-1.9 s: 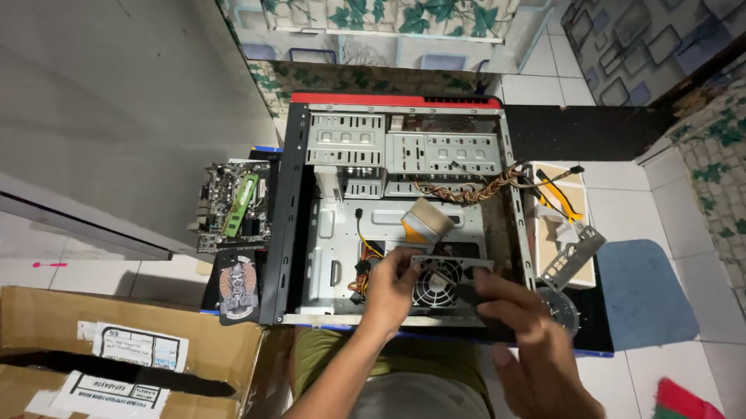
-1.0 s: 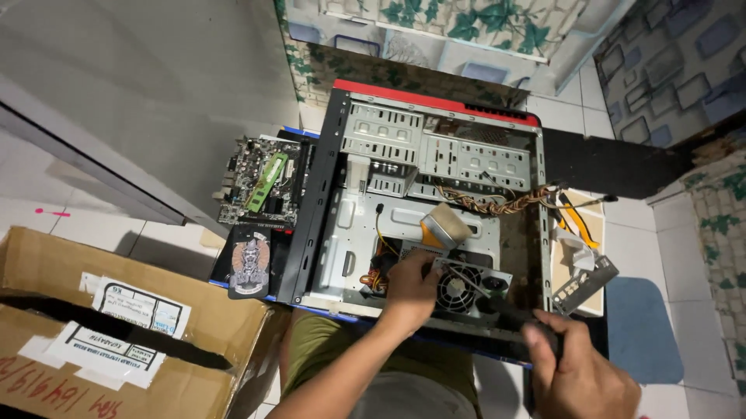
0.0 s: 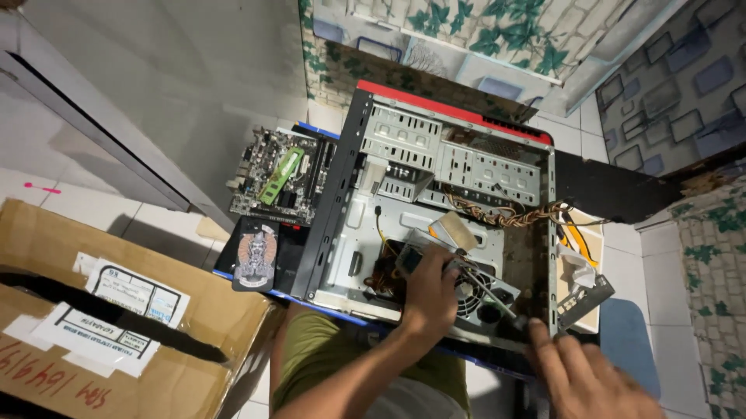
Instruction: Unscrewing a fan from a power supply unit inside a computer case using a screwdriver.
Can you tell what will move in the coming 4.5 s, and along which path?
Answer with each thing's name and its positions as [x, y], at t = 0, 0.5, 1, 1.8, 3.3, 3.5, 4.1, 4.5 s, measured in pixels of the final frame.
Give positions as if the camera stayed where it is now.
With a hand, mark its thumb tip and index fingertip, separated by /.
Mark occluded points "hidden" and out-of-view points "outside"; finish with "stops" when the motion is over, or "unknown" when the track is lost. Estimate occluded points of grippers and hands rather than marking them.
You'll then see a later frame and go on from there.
power supply unit with fan grille: [471, 290] [451, 246] [462, 265] [468, 274] [469, 279] stops
black-handled screwdriver: [516, 320] [495, 270] [503, 291] [504, 301] [513, 304] [517, 307] [503, 309] [515, 303]
left hand: [454, 268]/[458, 267] [435, 227]/[436, 213] [456, 259]/[455, 243] [456, 269]/[455, 254] [453, 273]/[451, 256] [457, 272]/[454, 255] [457, 271]/[447, 267] [459, 267]/[455, 254]
right hand: [548, 370]/[538, 322] [526, 314]/[506, 274] [530, 344]/[514, 296] [521, 335]/[510, 311] [518, 325]/[520, 325] [524, 325]/[518, 310] [514, 343]/[506, 313] [518, 311]/[517, 311]

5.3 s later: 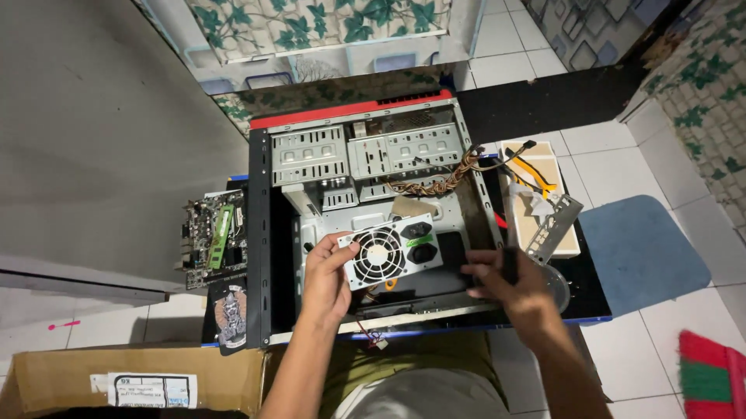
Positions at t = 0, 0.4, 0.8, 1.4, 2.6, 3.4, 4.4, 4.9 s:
power supply unit with fan grille: [390, 251] [384, 255] [378, 257] [374, 259] [383, 261] stops
black-handled screwdriver: [511, 254] [604, 247] [579, 242] [638, 298] [551, 289] [614, 314] [587, 283] [595, 282]
left hand: [358, 248]/[350, 234] [350, 249]/[348, 239] [346, 253]/[340, 242] [343, 254]/[341, 242] [351, 256]/[345, 247] [352, 255]/[349, 245] [350, 259]/[345, 248] [349, 260]/[344, 250]
right hand: [478, 267]/[472, 257] [557, 251]/[577, 265] [552, 247]/[553, 244] [606, 297]/[609, 295] [514, 303]/[521, 299] [594, 308]/[595, 310] [570, 282]/[580, 273] [577, 276]/[591, 281]

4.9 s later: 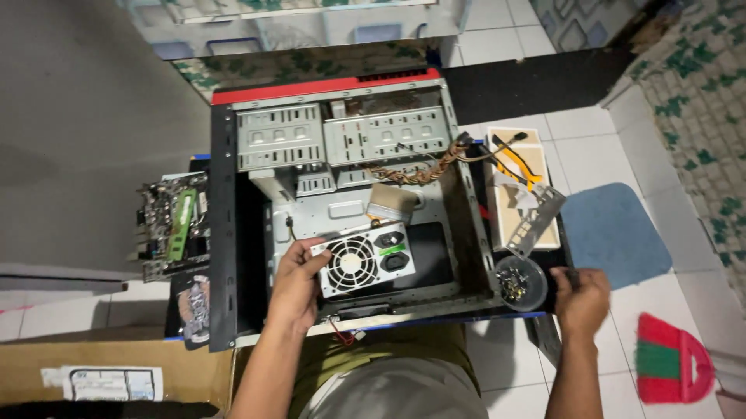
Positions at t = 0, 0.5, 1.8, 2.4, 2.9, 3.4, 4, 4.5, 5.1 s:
power supply unit with fan grille: [362, 258] [364, 260] [366, 272] [355, 251] [353, 245] [359, 256] [358, 264] stops
black-handled screwdriver: [571, 275] [602, 298] [483, 303] [481, 267] [457, 248] [442, 244] [444, 249] [431, 307] [415, 361]
left hand: [325, 254]/[320, 242] [328, 255]/[329, 241] [362, 270]/[353, 236] [339, 239]/[344, 234] [334, 232]/[341, 227] [346, 241]/[343, 232] [339, 248]/[336, 222] [389, 323]/[393, 320] [330, 317]/[328, 311]
right hand: [554, 269]/[567, 274] [559, 286]/[563, 294] [451, 304]/[454, 317] [441, 280]/[445, 276] [421, 258]/[423, 258] [413, 254]/[413, 258] [411, 259]/[412, 268] [411, 311]/[406, 332] [416, 374]/[407, 350]

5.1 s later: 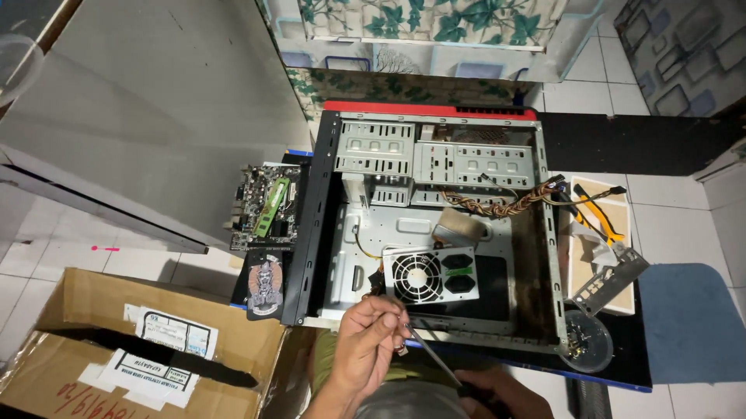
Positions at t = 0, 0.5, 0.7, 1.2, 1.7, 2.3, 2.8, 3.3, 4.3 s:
black-handled screwdriver: [463, 386] [461, 386] [459, 387] [460, 390] [468, 383] [484, 373] [531, 362] [527, 359] [503, 343]
small screw: [408, 326] [404, 323] [405, 323] [416, 322] [421, 321] [440, 306] [489, 290] [463, 294] [440, 296]
left hand: [397, 318]/[396, 313] [402, 321]/[403, 318] [404, 321]/[405, 320] [414, 320]/[416, 316] [418, 316]/[423, 315] [378, 253]/[373, 236] [393, 261]/[408, 256] stops
right hand: [462, 399]/[457, 374] [462, 399]/[455, 372] [460, 399]/[452, 375] [467, 414]/[469, 391] [471, 399]/[475, 382] [488, 392]/[495, 373] [540, 390]/[547, 370] [542, 384]/[540, 364] [511, 365]/[509, 344]

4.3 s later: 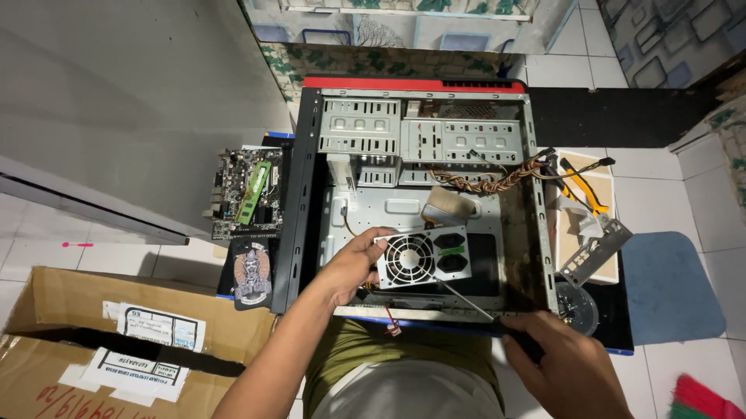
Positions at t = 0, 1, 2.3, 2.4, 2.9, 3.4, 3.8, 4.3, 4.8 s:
power supply unit with fan grille: [422, 257] [419, 255] [418, 250] [418, 251] [421, 252] [430, 256] [429, 248] [400, 222] [402, 224]
black-handled screwdriver: [499, 321] [477, 304] [468, 293] [473, 295] [479, 291] [487, 295] [498, 296] [472, 259] [469, 277]
left hand: [383, 241]/[396, 235] [381, 241]/[390, 234] [379, 235]/[382, 236] [381, 235]/[384, 235] [386, 233]/[379, 229] [413, 275]/[410, 240] [408, 265]/[403, 222] [389, 245]/[372, 221] [389, 243]/[379, 218]
right hand: [508, 343]/[505, 322] [475, 319]/[503, 309] [483, 318]/[467, 293] [478, 309]/[476, 281] [495, 310]/[490, 280] [498, 313]/[494, 281] [499, 300]/[526, 296] [489, 278]/[500, 256] [491, 310]/[491, 283]

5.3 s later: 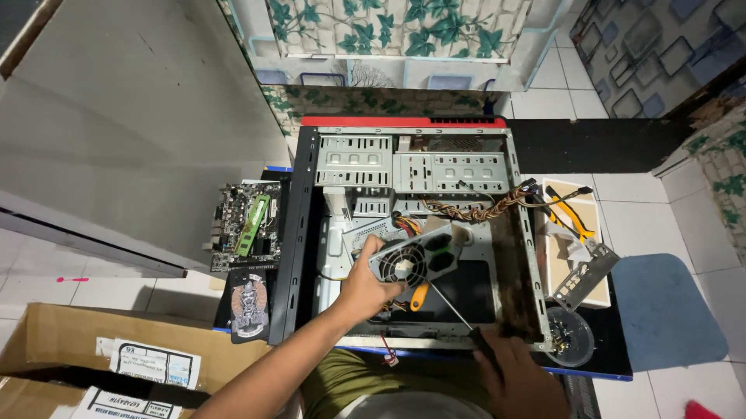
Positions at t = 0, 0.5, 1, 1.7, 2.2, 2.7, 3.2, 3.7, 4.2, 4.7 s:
right hand: [478, 359]/[484, 329] [468, 373]/[484, 348] [476, 351]/[476, 358] [470, 369]/[481, 353] [474, 363]/[480, 336] [466, 365]/[474, 334] [470, 334]/[476, 337] [464, 337]/[463, 322] [483, 353]/[481, 339] [469, 348]/[463, 317]

